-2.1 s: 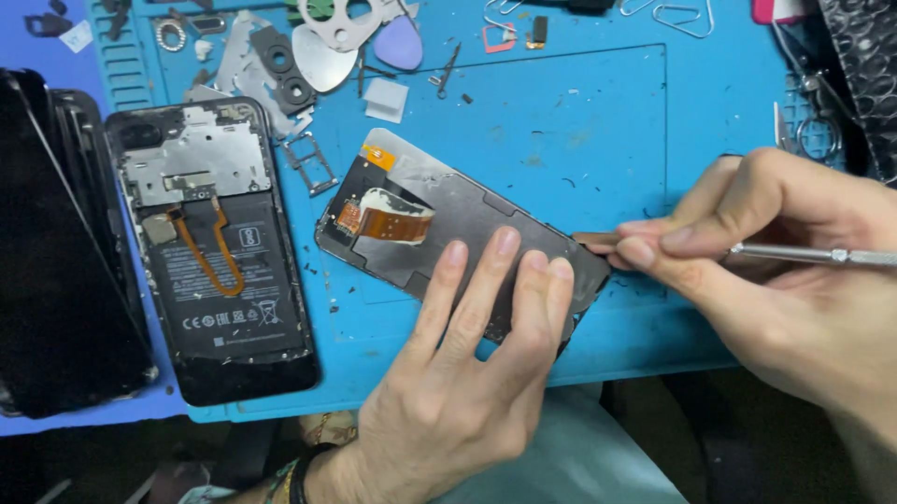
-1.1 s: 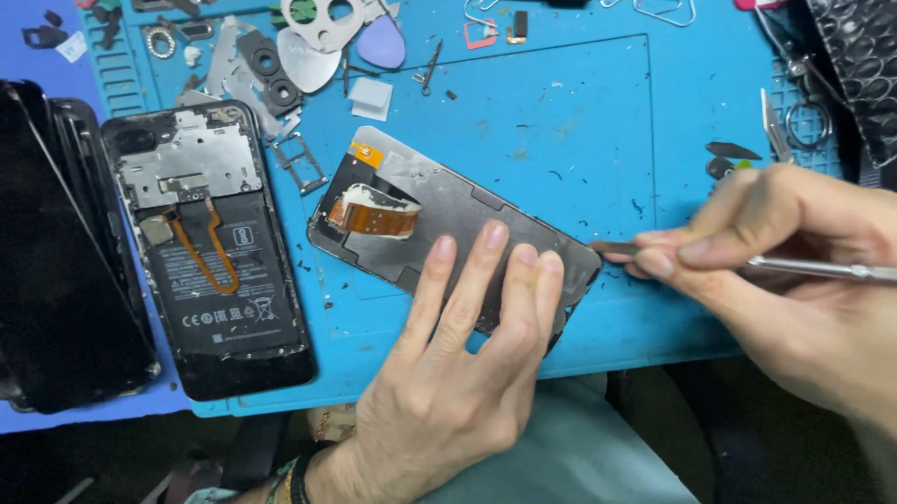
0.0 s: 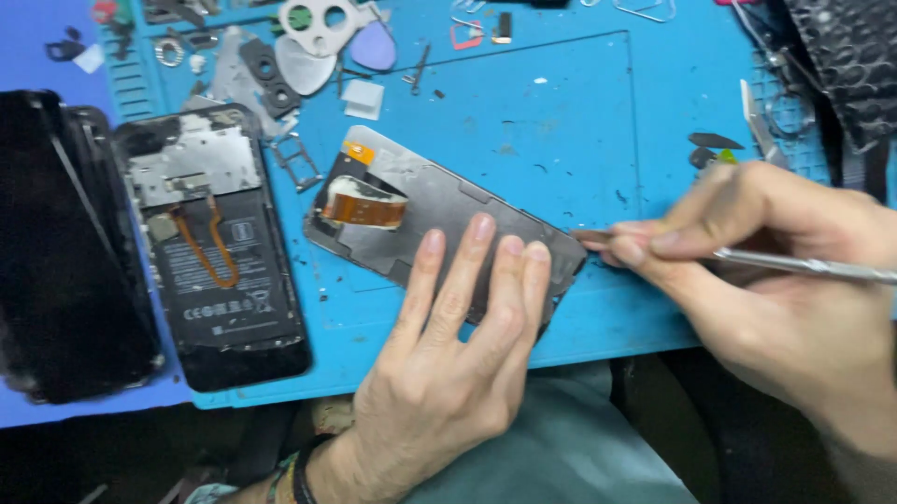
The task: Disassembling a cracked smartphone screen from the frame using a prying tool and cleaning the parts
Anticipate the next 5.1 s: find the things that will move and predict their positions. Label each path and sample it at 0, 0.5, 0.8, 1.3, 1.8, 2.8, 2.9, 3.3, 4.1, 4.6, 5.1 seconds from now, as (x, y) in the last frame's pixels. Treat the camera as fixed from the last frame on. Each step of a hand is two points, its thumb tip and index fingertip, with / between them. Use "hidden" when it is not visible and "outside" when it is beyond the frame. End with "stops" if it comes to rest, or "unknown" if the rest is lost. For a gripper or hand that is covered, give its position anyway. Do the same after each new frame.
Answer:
cracked smartphone screen: (444, 235) (444, 237) (446, 235) (448, 229) (447, 231) (444, 249) (445, 243) (442, 252) (439, 269) (455, 243) (455, 246)
metal-handled prying blade: (743, 256) (736, 283) (753, 301) (756, 284) (735, 285) (733, 311) (736, 307) (738, 324) (825, 261) (803, 274) (750, 249)
left hand: (525, 322)/(544, 250) (530, 311)/(541, 250) (555, 316)/(574, 267) (548, 328)/(575, 260) (548, 329)/(576, 262) (562, 330)/(575, 283) (566, 327)/(573, 282) (562, 343)/(576, 292) (548, 361)/(584, 299) (567, 319)/(582, 270) (567, 303)/(582, 265)
right hand: (616, 241)/(675, 267) (608, 245)/(669, 282) (627, 261)/(699, 300) (637, 256)/(704, 271) (613, 253)/(671, 275) (615, 258)/(668, 319) (630, 257)/(682, 319) (626, 271)/(676, 333) (679, 259)/(744, 257) (682, 242)/(766, 254) (635, 239)/(689, 236)

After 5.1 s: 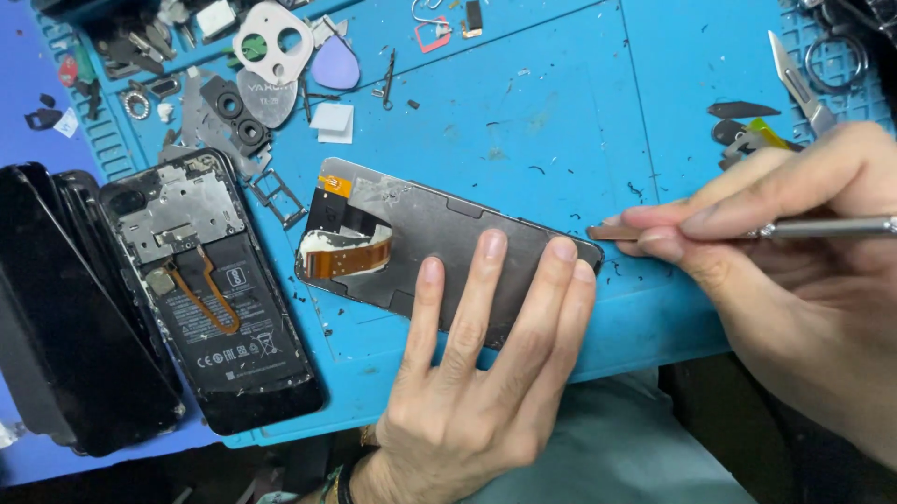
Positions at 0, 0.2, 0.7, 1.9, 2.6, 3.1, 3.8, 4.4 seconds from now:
metal-handled prying blade: (785, 228) (785, 225) (785, 236) (796, 240) (787, 237) (800, 239) (796, 233) (790, 229)
left hand: (575, 310)/(589, 264) (569, 318)/(590, 266) (577, 320)/(590, 262) (580, 324)/(593, 265) (579, 339)/(593, 270) (573, 346)/(590, 273) stops
right hand: (649, 227)/(710, 218) (650, 230)/(705, 234) (643, 239)/(722, 231) (653, 243)/(737, 236) (635, 237)/(725, 236) (650, 232)/(736, 243) (645, 236)/(733, 239) (644, 230)/(740, 233)

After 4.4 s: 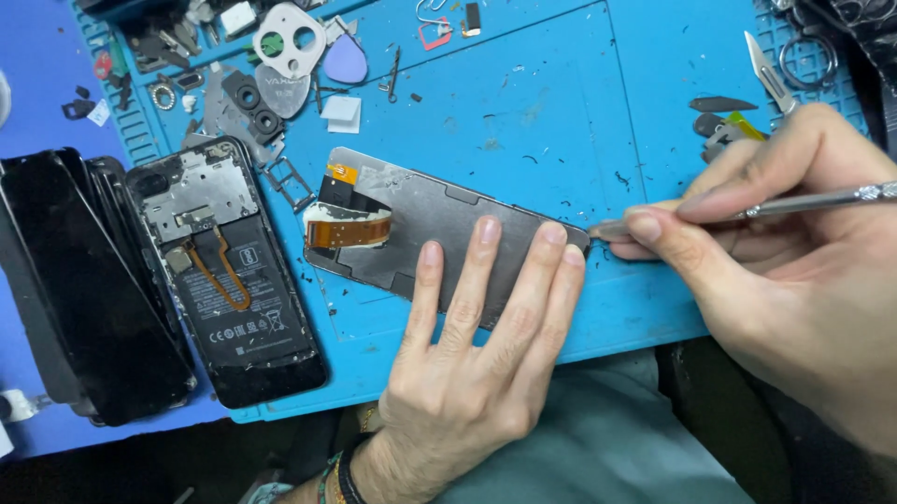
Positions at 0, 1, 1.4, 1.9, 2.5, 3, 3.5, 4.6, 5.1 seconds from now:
cracked smartphone screen: (447, 242) (441, 242) (443, 239) (444, 241) (443, 241) (438, 242) (443, 242) (438, 243) (417, 244)
metal-handled prying blade: (764, 209) (764, 230) (756, 233) (781, 230) (756, 232) (760, 235) (765, 224) (766, 215) (717, 163)
left hand: (561, 321)/(578, 253) (557, 317)/(572, 252) (559, 310)/(573, 252) (548, 316)/(574, 254) (552, 316)/(573, 254) (547, 315)/(570, 255) (550, 317)/(572, 255) (546, 317)/(571, 251) (525, 332)/(529, 330)
right hand: (631, 214)/(718, 214) (630, 228)/(707, 223) (630, 231)/(700, 220) (641, 226)/(722, 217) (623, 228)/(695, 225) (624, 226)/(701, 231) (624, 219)/(707, 227) (626, 209)/(712, 220) (595, 198)/(646, 182)

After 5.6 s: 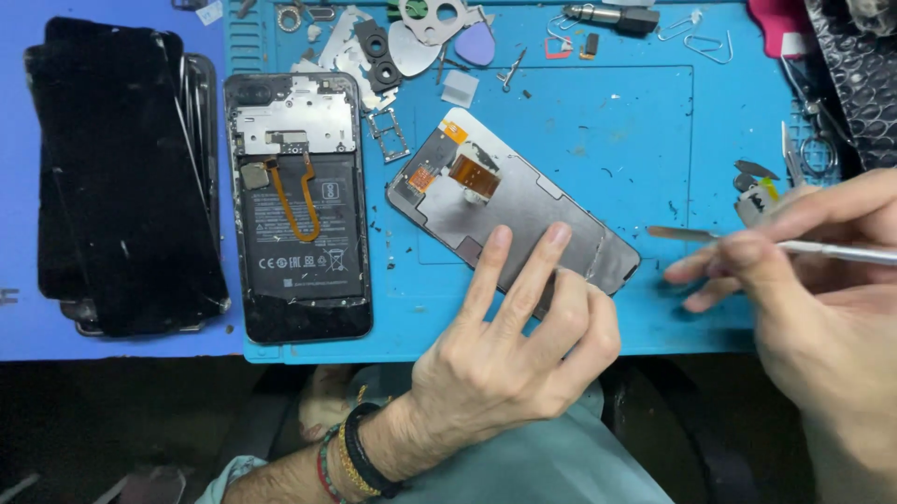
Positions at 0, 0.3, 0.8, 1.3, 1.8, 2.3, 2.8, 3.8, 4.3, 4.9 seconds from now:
metal-handled prying blade: (799, 248) (773, 259) (743, 304) (712, 305) (733, 285) (728, 233) (720, 228) (712, 213) (711, 221) (698, 220)
left hand: (592, 296)/(592, 300) (606, 281)/(604, 256) (601, 268)/(593, 265) (598, 274)/(590, 270) (594, 275)/(594, 262) (583, 286)/(594, 246) (570, 264)/(569, 241) (568, 260)/(562, 253) (573, 263)/(567, 256) (574, 267)/(564, 250)
right hand: (730, 211)/(769, 218) (665, 246)/(727, 232) (672, 286)/(643, 269) (654, 291)/(618, 254) (654, 281)/(639, 253) (669, 238)/(700, 218) (656, 214)/(670, 225) (624, 208)/(679, 211) (623, 215)/(674, 219) (612, 210)/(659, 222)

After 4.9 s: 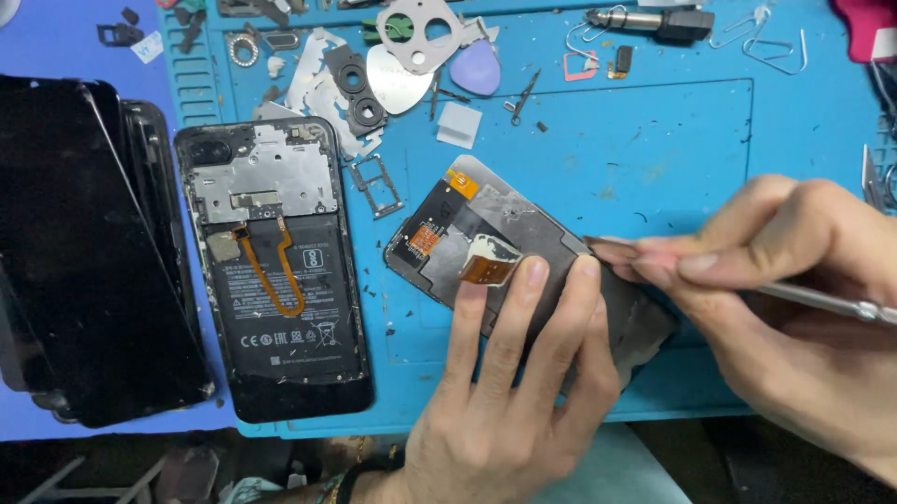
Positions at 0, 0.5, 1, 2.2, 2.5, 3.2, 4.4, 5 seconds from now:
cracked smartphone screen: (531, 290) (532, 287) (533, 289) (537, 288) (537, 285) (530, 283) (536, 287) (606, 372)
metal-handled prying blade: (768, 287) (784, 297) (788, 302) (807, 299) (824, 292) (729, 250) outside outside
left hand: (609, 338)/(597, 319) (616, 343)/(603, 316) (611, 341)/(600, 316) (613, 337)/(606, 315) (613, 349)/(605, 314) (607, 321)/(593, 322) (612, 428)/(603, 316) (580, 382)/(688, 359)
right hand: (654, 263)/(715, 286) (667, 280)/(728, 290) (667, 279)/(730, 303) (675, 277)/(739, 302) (683, 264)/(759, 282) (629, 239)/(696, 254) (875, 265)/(816, 293) outside

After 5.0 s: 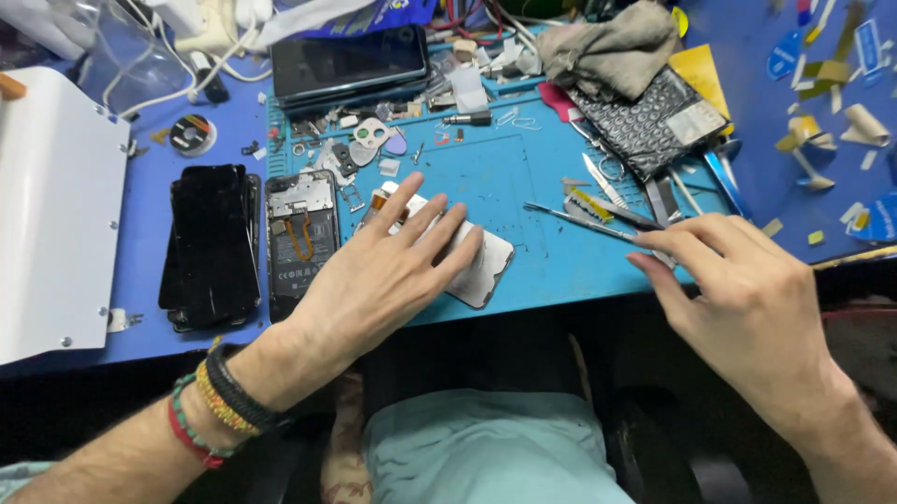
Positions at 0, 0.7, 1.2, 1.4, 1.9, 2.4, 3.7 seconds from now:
cracked smartphone screen: (440, 245) (436, 240) (384, 268) (360, 271) (287, 329) (284, 365) (383, 397)
metal-handled prying blade: (600, 230) (568, 227) stops
grey cleaning rag: (611, 50) outside (676, 333) (651, 359) (530, 495) (388, 220) (556, 250)
left hand: (434, 258)/(472, 230) (408, 246)/(444, 213) (342, 265)/(354, 214) (365, 294)/(352, 236) (296, 330)/(327, 271) (280, 380)/(333, 306) (395, 418)/(444, 350)
right hand: (635, 251)/(648, 243) outside (673, 339)/(700, 320) (647, 375)/(681, 315) (528, 492)/(505, 468) (417, 216)/(371, 203) (572, 268)/(547, 254)

